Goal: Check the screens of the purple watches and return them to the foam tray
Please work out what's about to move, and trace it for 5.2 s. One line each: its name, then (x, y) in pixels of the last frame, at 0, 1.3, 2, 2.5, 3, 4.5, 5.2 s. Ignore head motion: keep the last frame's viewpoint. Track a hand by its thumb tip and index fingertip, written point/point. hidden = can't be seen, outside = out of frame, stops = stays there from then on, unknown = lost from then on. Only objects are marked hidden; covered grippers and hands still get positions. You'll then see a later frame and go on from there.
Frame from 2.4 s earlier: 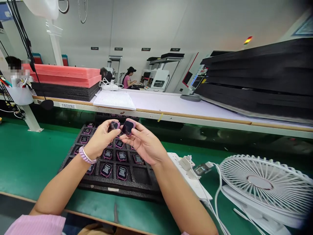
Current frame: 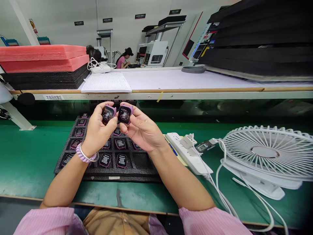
purple smartwatch: (109, 114) (109, 114) (112, 114) (114, 114) (115, 115) stops
purple smartwatch: (125, 114) (125, 114) (127, 113) (129, 113) stops
left hand: (118, 118)/(113, 105) (117, 118)/(114, 105) (114, 107)/(113, 103) (115, 116)/(114, 106) (117, 117)/(114, 107) (117, 118)/(117, 108) (117, 120)/(117, 107)
right hand: (128, 118)/(123, 105) (127, 118)/(122, 106) (129, 108)/(125, 106) (127, 116)/(126, 104) (126, 118)/(126, 104) (127, 117)/(127, 105) (130, 123)/(127, 105)

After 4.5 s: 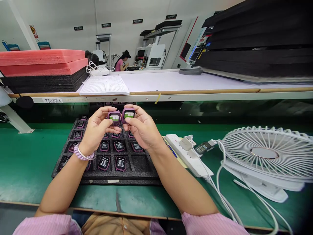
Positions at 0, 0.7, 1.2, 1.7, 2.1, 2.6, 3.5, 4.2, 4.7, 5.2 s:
purple smartwatch: (114, 118) (114, 118) (111, 117) (112, 115) (112, 115) (112, 115) (113, 116) (114, 103) (110, 67) (109, 79)
purple smartwatch: (129, 116) (128, 116) (125, 116) (125, 115) (125, 115) (126, 115) (126, 114) (130, 101) (131, 63) (130, 76)
left hand: (114, 121)/(115, 110) (114, 122)/(114, 109) (116, 118)/(113, 108) (118, 125)/(114, 104) (118, 124)/(113, 104) (113, 122)/(113, 104) (110, 121)/(113, 104) (115, 113)/(113, 89) (122, 81)/(110, 48) (123, 88)/(111, 62)
right hand: (124, 119)/(125, 108) (127, 125)/(125, 108) (124, 124)/(122, 107) (125, 125)/(122, 106) (124, 124)/(122, 106) (126, 125)/(123, 105) (127, 126)/(123, 106) (131, 113)/(127, 91) (134, 77)/(124, 50) (130, 89)/(123, 64)

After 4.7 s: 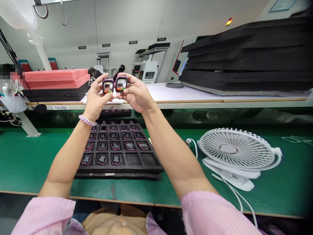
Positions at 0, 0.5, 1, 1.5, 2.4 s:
purple smartwatch: (108, 86) (107, 93) (110, 120) stops
purple smartwatch: (121, 84) (120, 92) (120, 119) stops
left hand: (116, 95)/(108, 75) (116, 99)/(109, 84) (109, 122)/(110, 111) stops
right hand: (123, 93)/(117, 76) (120, 100)/(116, 85) (118, 122)/(117, 113) (118, 121)/(119, 113) (120, 124)/(118, 113)

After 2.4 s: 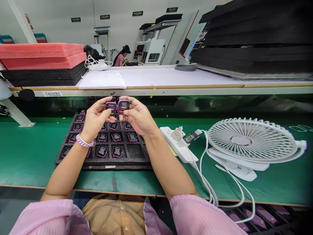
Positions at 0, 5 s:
purple smartwatch: (111, 108) (106, 97)
left hand: (112, 111)/(112, 97) (114, 106)/(105, 84)

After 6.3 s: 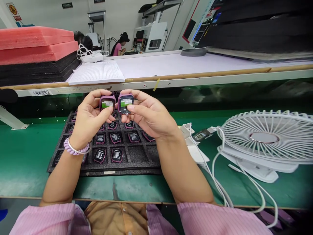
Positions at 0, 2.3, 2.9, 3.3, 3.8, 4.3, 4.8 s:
purple smartwatch: (108, 104) (82, 98) (134, 151) outside stops
purple smartwatch: (126, 104) (149, 107) (159, 147) outside stops
black foam tray of watches: (107, 139) (107, 139) (107, 139) (107, 139) (110, 138) (96, 138) (20, 170)
left hand: (118, 108)/(110, 95) (84, 90)/(81, 82) (141, 159)/(143, 141) (129, 161)/(127, 139) (60, 164)/(60, 163) (32, 157)/(33, 154) outside
right hand: (124, 107)/(121, 94) (151, 98)/(148, 97) (165, 155)/(157, 136) (161, 154)/(154, 137) (154, 134)/(155, 124) (141, 127)/(136, 127) (50, 166)/(61, 150)

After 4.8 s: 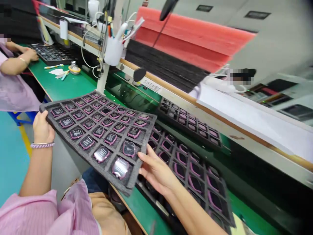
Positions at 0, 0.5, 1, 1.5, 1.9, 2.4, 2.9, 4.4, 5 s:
black foam tray of watches: (100, 125) (76, 109) (76, 104) stops
black foam tray of watches: (185, 176) (185, 176) (185, 176) (176, 178) (170, 197) (165, 202) stops
purple smartwatch: hidden (147, 122) (147, 122) (147, 122) (147, 122) (140, 131) (162, 131) (181, 160) (182, 162)
purple smartwatch: hidden (158, 128) (158, 128) (158, 128) (158, 128) (158, 128) (167, 142) (188, 172) (188, 173)
left hand: (50, 109)/(47, 112) (54, 120)/(45, 118) (45, 117)/(25, 112) (135, 142)/(126, 130) (108, 151)/(110, 140) (149, 132)/(146, 129) (163, 138)/(165, 132) (186, 167)/(184, 157) (185, 169)/(186, 159)
right hand: (136, 151)/(135, 140) (97, 127)/(100, 124) (131, 155)/(123, 141) (222, 207)/(221, 199) outside (156, 143)/(156, 145) (167, 144)/(175, 145) (218, 186)/(201, 166) (220, 188)/(198, 165)

